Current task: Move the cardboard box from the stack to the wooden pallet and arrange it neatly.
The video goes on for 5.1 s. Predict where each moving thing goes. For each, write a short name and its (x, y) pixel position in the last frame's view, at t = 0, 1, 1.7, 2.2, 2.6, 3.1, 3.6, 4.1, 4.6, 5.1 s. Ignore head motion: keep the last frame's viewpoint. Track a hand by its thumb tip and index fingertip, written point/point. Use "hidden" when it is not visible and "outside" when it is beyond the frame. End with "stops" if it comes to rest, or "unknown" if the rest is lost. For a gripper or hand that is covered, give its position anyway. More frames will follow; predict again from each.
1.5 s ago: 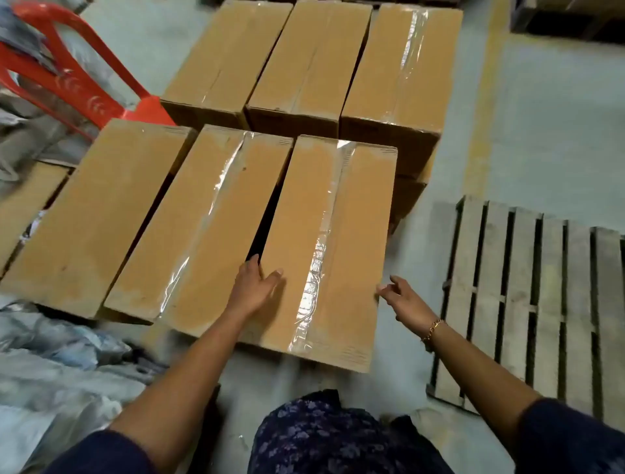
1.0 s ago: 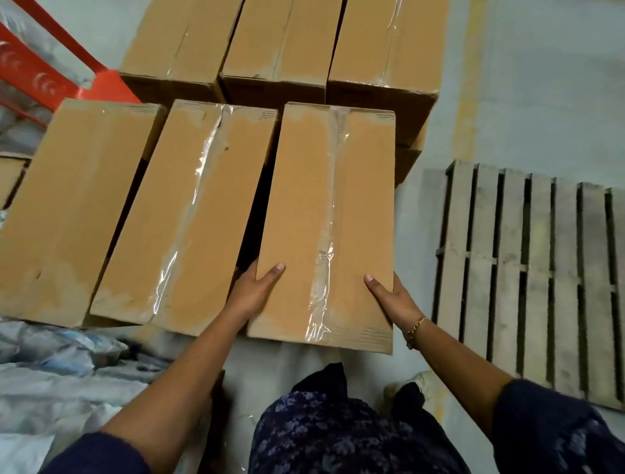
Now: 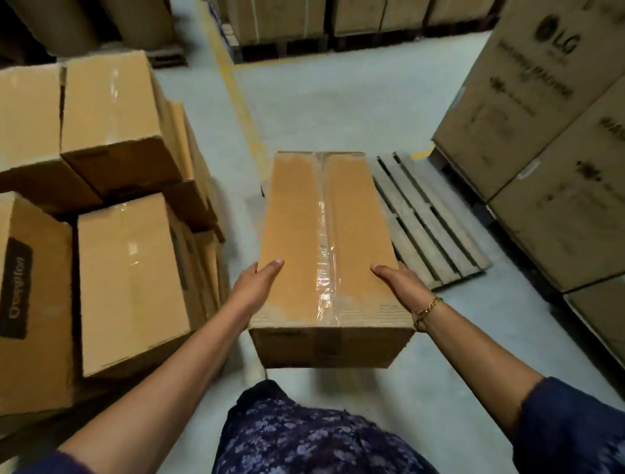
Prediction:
brown cardboard box with clear tape: (327, 254) (489, 198) (568, 127) (518, 78) (469, 85) (435, 136) (425, 154) (420, 158) stops
left hand: (282, 255)/(264, 257) (455, 184)/(438, 198) (547, 126)/(531, 138) (506, 88)/(489, 97) (460, 96)/(446, 104) (428, 150)/(418, 155) (421, 168)/(409, 174) (408, 181)/(405, 189) (407, 197)/(407, 198) (408, 193)/(413, 195)
right hand: (372, 267)/(373, 265) (527, 208)/(524, 212) (602, 135)/(593, 141) (544, 89)/(540, 91) (493, 92)/(488, 97) (456, 140)/(451, 143) (446, 159)/(441, 161) (449, 171)/(442, 180) (447, 188)/(445, 189) (448, 189)/(444, 190)

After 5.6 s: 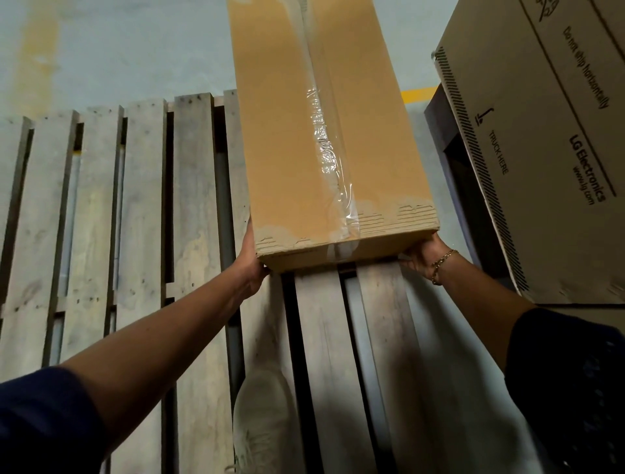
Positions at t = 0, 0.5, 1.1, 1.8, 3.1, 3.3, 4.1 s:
brown cardboard box with clear tape: (327, 122) (325, 123) (327, 123) (314, 133) (322, 132) (321, 128) (309, 109)
left hand: (261, 224)/(284, 229) (240, 150)/(275, 168) (263, 130)/(246, 129) (269, 149)/(249, 162) (274, 150)/(255, 161) (273, 154)/(254, 163) (257, 108)/(211, 102)
right hand: (415, 223)/(395, 228) (414, 160)/(390, 186) (398, 121)/(395, 137) (392, 150)/(399, 146) (403, 153)/(414, 146) (402, 154)/(406, 153) (419, 93)/(441, 86)

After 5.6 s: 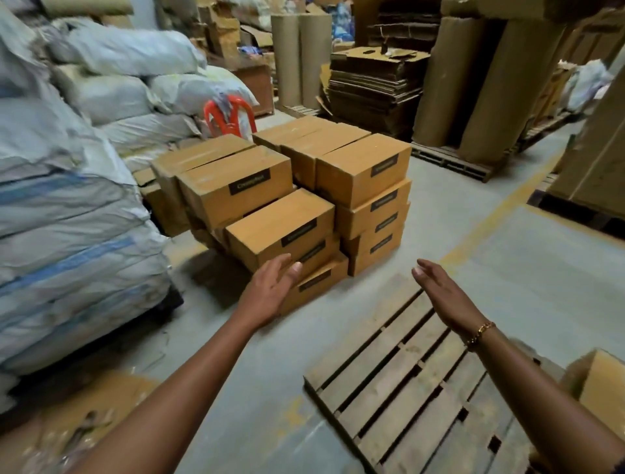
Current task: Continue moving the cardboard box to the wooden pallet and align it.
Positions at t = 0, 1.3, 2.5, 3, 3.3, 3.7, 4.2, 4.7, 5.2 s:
brown cardboard box with clear tape: (237, 186) (237, 186) (237, 185) (241, 183) (243, 181) (249, 188) (293, 223) (323, 273) (424, 337)
left hand: (297, 263)/(291, 251) (190, 170)/(193, 178) (199, 167)/(197, 167) (204, 165)/(206, 166) (207, 161)/(208, 161) (209, 164)/(212, 164) (249, 185)/(258, 187) (288, 219)/(300, 222) (384, 277)/(388, 278)
right hand: (416, 267)/(417, 258) (235, 181)/(244, 187) (217, 182)/(230, 192) (225, 170)/(241, 185) (233, 168)/(248, 179) (237, 174)/(251, 183) (260, 209)/(275, 222) (283, 260)/(296, 275) (422, 342)/(435, 359)

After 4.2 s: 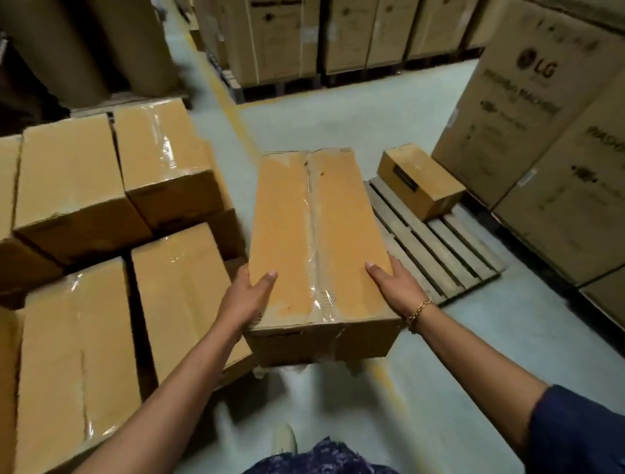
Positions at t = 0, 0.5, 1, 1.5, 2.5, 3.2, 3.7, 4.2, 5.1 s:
brown cardboard box with clear tape: (316, 249) (427, 234) (501, 187) (468, 136) (412, 175) (406, 188) (406, 189) (402, 185) (400, 185)
left hand: (272, 268)/(256, 263) (383, 234)/(365, 230) (468, 187)/(448, 190) (448, 148)/(432, 152) (409, 191)/(397, 193) (408, 209)/(394, 209) (408, 215)/(402, 219) (405, 208)/(400, 211) (404, 207)/(397, 210)
right hand: (367, 260)/(375, 253) (474, 252)/(475, 251) (540, 189)/(534, 193) (500, 138)/(498, 140) (435, 183)/(434, 184) (433, 205)/(433, 199) (443, 211)/(442, 216) (438, 206)/(437, 212) (438, 211)/(437, 195)

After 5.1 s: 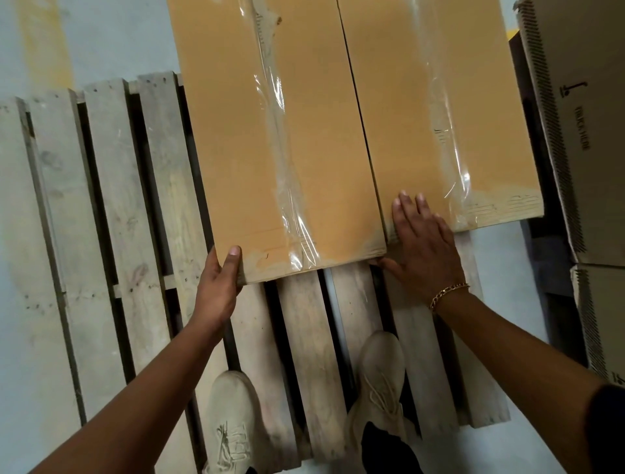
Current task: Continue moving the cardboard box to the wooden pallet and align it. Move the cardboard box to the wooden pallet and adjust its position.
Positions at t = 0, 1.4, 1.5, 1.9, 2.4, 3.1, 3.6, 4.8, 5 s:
brown cardboard box with clear tape: (278, 127) (285, 115) (302, 112) stops
left hand: (234, 246)/(230, 235) (225, 247)/(206, 232) (207, 249)/(184, 225) unknown
right hand: (380, 259)/(402, 201) (368, 253)/(400, 205) (369, 252)/(402, 203) unknown

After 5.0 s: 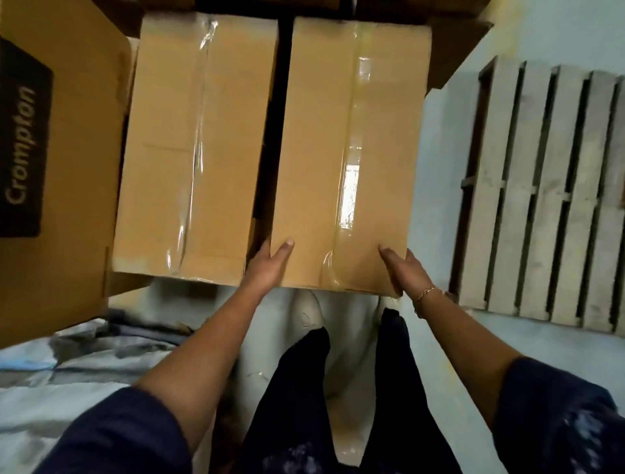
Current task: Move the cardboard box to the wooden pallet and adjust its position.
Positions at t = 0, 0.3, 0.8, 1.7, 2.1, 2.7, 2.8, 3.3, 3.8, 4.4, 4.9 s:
brown cardboard box with yellowish tape: (350, 158) (350, 161) (412, 192) outside outside outside outside outside (612, 148) (609, 146) (608, 139)
left hand: (291, 236)/(275, 234) (284, 234)/(273, 228) (379, 227)/(335, 208) outside outside outside outside outside outside outside/(623, 192) outside/(612, 183)
right hand: (384, 243)/(389, 245) (400, 246)/(403, 242) (540, 281)/(530, 282) outside outside outside outside outside outside outside outside

